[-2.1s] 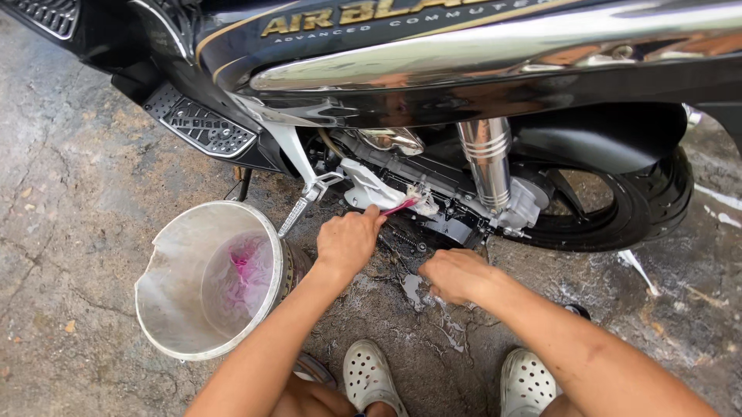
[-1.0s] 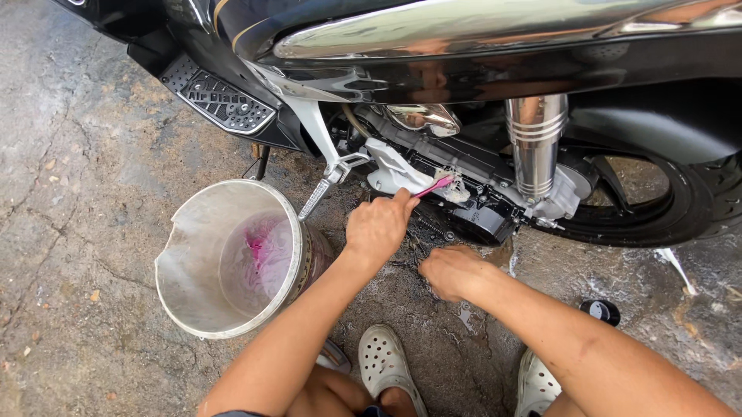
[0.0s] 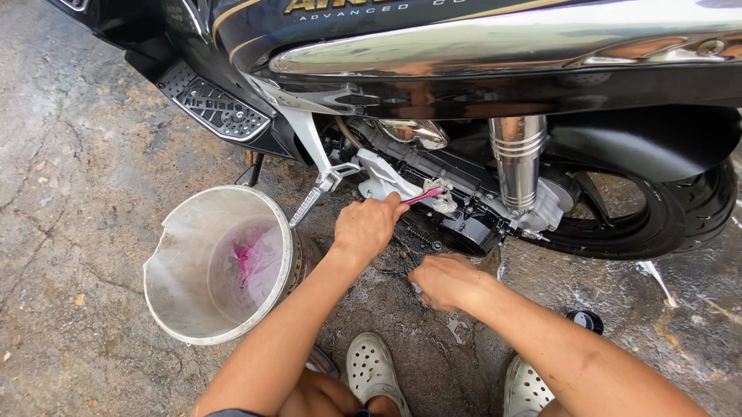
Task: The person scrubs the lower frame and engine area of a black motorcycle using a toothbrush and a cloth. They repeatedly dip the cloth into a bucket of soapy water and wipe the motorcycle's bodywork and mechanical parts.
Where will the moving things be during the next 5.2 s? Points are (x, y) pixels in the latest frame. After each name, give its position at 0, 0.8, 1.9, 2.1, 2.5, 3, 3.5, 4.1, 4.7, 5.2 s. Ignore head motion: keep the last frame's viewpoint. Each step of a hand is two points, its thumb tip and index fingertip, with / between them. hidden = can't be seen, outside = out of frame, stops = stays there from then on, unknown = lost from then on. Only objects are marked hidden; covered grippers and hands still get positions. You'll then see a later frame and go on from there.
pink toothbrush: (413, 199) (427, 217) (433, 201) (437, 204) (442, 208) (442, 199) (446, 210) (437, 207) (442, 212) (443, 214)
left hand: (405, 208)/(395, 207) (415, 217)/(408, 217) (427, 199)/(416, 202) (425, 199)/(416, 199) (433, 202)/(425, 202) (428, 195)/(418, 197) (438, 207)/(427, 209) (423, 203)/(413, 203) (433, 209)/(420, 214) (432, 206)/(416, 218)
right hand: (423, 296)/(420, 287) (434, 301)/(426, 286) (441, 303)/(431, 287) (444, 307)/(434, 292) (453, 311)/(443, 294) (465, 308)/(454, 291) (462, 307)/(450, 290) (457, 310)/(446, 292) (450, 308)/(440, 292) (450, 315)/(441, 299)

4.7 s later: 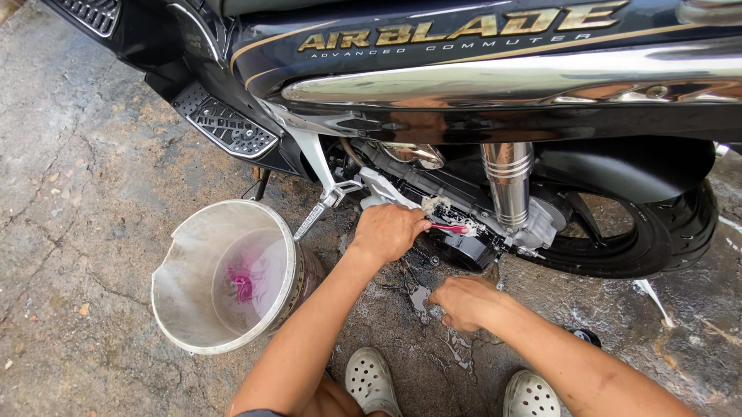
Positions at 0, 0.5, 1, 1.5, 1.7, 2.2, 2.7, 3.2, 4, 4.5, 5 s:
pink toothbrush: (438, 227) (438, 229) (438, 231) (454, 262) (472, 248) (474, 239) (474, 239) (437, 220) (441, 222) (450, 219) (463, 234)
magenta cloth: (242, 283) (242, 283) (242, 283) (242, 283) (242, 283) (242, 283) (242, 283) (242, 283) (242, 283) (242, 283) (269, 296)
left hand: (429, 224)/(417, 229) (428, 221)/(413, 232) (428, 227)/(415, 234) (460, 261)/(463, 271) (474, 277)/(473, 289) (388, 260)/(365, 263) (378, 263)/(355, 262) (349, 231)/(338, 227) (341, 226)/(332, 219) (281, 223)/(275, 239) (290, 313)/(285, 313)
right hand: (446, 321)/(437, 305) (446, 327)/(438, 312) (453, 326)/(446, 309) (453, 281)/(465, 254) (480, 293)/(481, 252) (496, 278)/(483, 241) (507, 282)/(487, 243) (462, 264)/(446, 228) (465, 259)/(450, 224) (468, 260)/(455, 215) (487, 274)/(473, 235)

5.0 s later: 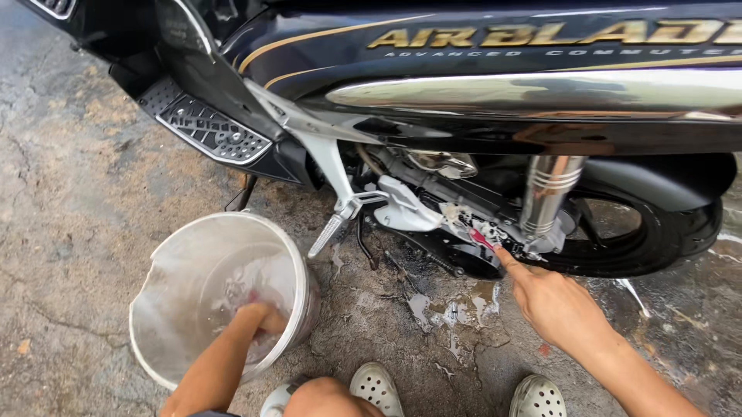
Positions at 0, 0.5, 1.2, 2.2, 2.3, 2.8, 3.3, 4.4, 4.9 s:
pink toothbrush: (489, 244) (487, 247) (481, 216) (400, 220) (402, 198) (403, 183) (429, 209) (384, 231) (452, 230)
magenta cloth: (257, 313) (262, 326) (269, 324) (291, 285) (289, 284) (286, 288) (288, 286) stops
left hand: (281, 330)/(274, 330) (293, 309)/(284, 321) (287, 302)/(291, 288) (305, 293)/(285, 276) (305, 290)/(282, 265) (296, 286)/(283, 265) (297, 287)/(285, 267) (301, 292)/(288, 270) (302, 291)/(288, 268)
right hand: (518, 285)/(498, 245) (519, 284)/(494, 253) (505, 251)/(483, 223) (430, 232)/(409, 221) (430, 223)/(407, 211) (432, 209)/(410, 184) (453, 228)/(433, 204) (415, 244)/(398, 228) (478, 248)/(454, 226)

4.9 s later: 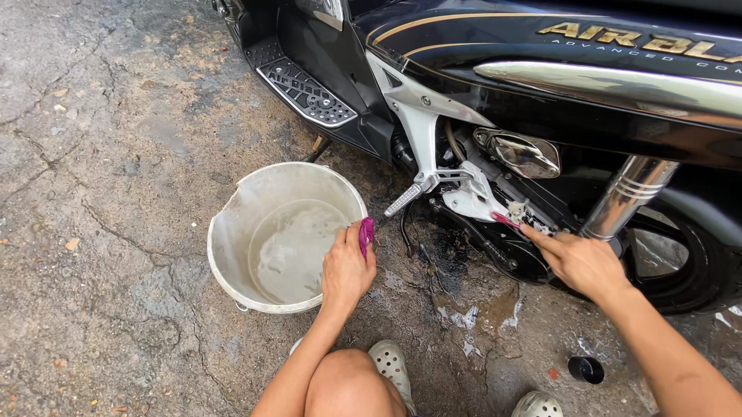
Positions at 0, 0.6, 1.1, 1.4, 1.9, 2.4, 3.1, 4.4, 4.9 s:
pink toothbrush: (516, 226) (492, 197) (485, 176) (502, 192) (559, 250) (600, 237) (640, 221) (526, 221) (526, 240)
magenta cloth: (366, 233) (368, 237) (362, 238) (326, 247) (325, 268) (533, 188) (567, 235) (477, 209) (476, 199)
left hand: (369, 246)/(360, 223) (368, 251)/(365, 226) (365, 251)/(360, 238) (332, 239)/(325, 228) (339, 266)/(342, 271) (535, 197)/(523, 202) (567, 249)/(571, 218) (470, 224)/(490, 201) (473, 210)/(488, 200)
right hand: (538, 246)/(519, 223) (520, 223)/(497, 204) (505, 203)/(492, 185) (507, 218)/(500, 196) (575, 283)/(564, 258) (614, 264)/(598, 234) (657, 245)/(638, 222) (543, 254)/(530, 229) (543, 266)/(532, 241)

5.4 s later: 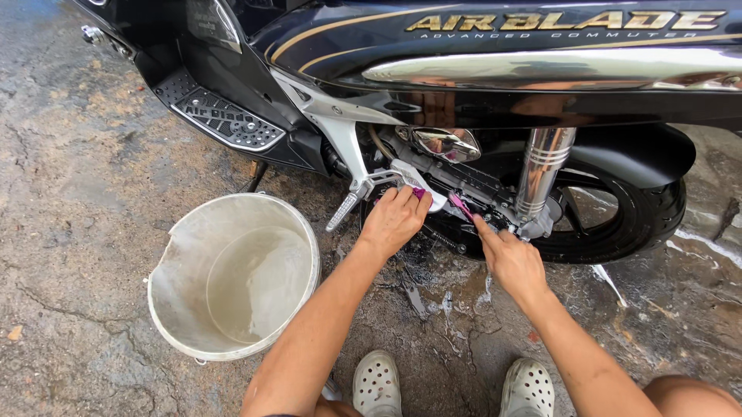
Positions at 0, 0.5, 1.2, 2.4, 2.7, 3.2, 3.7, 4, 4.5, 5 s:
pink toothbrush: (468, 213) (472, 211) (465, 211) (489, 254) (530, 283) (526, 298) (510, 295) (510, 288) (495, 251) (542, 253)
magenta cloth: (419, 195) (419, 195) (421, 199) (444, 182) (465, 192) (302, 268) (276, 299) (263, 314) (425, 191) (454, 203)
left hand: (415, 206)/(427, 194) (417, 207)/(428, 194) (415, 206)/(427, 193) (442, 204)/(445, 173) (454, 216)/(471, 196) (308, 268)/(285, 267) (275, 311)/(273, 307) (281, 306)/(282, 315) (421, 205)/(428, 188) (465, 221)/(457, 204)
right hand: (486, 241)/(474, 218) (482, 241)/(476, 220) (477, 238)/(470, 217) (499, 277)/(495, 256) (538, 304)/(532, 284) (540, 320)/(528, 300) (521, 317)/(516, 306) (523, 308)/(514, 292) (504, 271)/(504, 249) (552, 280)/(549, 262)

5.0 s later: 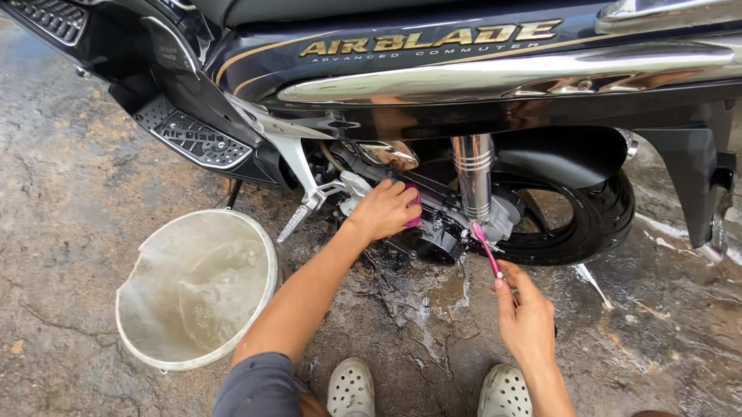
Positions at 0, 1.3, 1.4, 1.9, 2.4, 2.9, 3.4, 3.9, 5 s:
pink toothbrush: (490, 256) (448, 246) (448, 234) (451, 244) (441, 247) (417, 230) (418, 235) (416, 225) (416, 225)
magenta cloth: (412, 210) (389, 217) (391, 213) (391, 222) stops
left hand: (421, 227)/(415, 211) (383, 223)/(387, 204) (385, 224)/(388, 206) (388, 226)/(386, 215) (388, 227)/(386, 213) (387, 226)/(388, 212) (388, 229)/(389, 210) (390, 229)/(389, 209) (389, 233)/(389, 218)
right hand: (500, 283)/(499, 265) (458, 269)/(450, 250) (457, 261)/(450, 243) (453, 269)/(450, 251) (452, 270)/(447, 250) (426, 252)/(420, 237) (424, 255)/(419, 237) (422, 249)/(419, 231) (421, 249)/(417, 233)

